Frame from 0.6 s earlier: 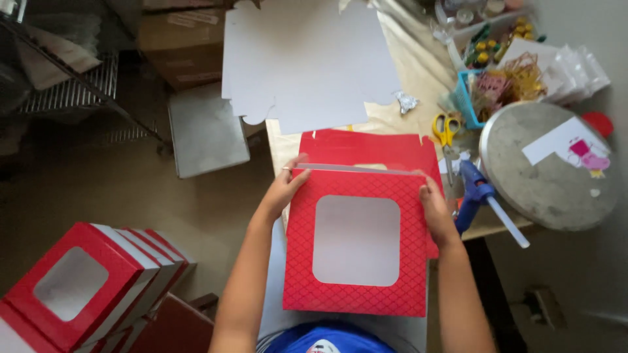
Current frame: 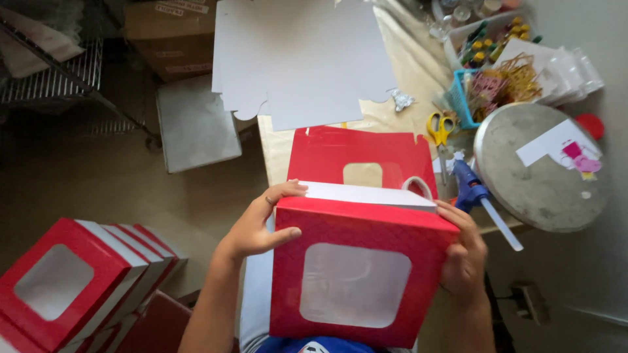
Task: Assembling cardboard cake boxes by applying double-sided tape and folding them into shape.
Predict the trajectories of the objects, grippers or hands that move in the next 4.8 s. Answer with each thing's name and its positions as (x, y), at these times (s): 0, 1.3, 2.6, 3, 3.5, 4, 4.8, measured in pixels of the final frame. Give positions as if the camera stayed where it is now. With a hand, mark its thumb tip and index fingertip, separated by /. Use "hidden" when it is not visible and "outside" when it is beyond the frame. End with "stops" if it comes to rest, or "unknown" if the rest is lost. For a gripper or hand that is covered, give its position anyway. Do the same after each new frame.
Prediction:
red and white cake box with window lid: (357, 267) (351, 260) (378, 259) (380, 252) (360, 261) (329, 240) (321, 230)
left hand: (301, 232)/(303, 193) (281, 236)/(292, 208) (300, 318)/(296, 268) (325, 317)/(307, 233) (342, 343)/(311, 262) (280, 183)/(252, 153) (317, 205)/(307, 172)
right hand: (452, 242)/(438, 209) (419, 283)/(423, 238) (476, 323)/(461, 290) (480, 309)/(460, 278) (481, 306)/(466, 284) (391, 197)/(400, 175) (331, 210)/(344, 176)

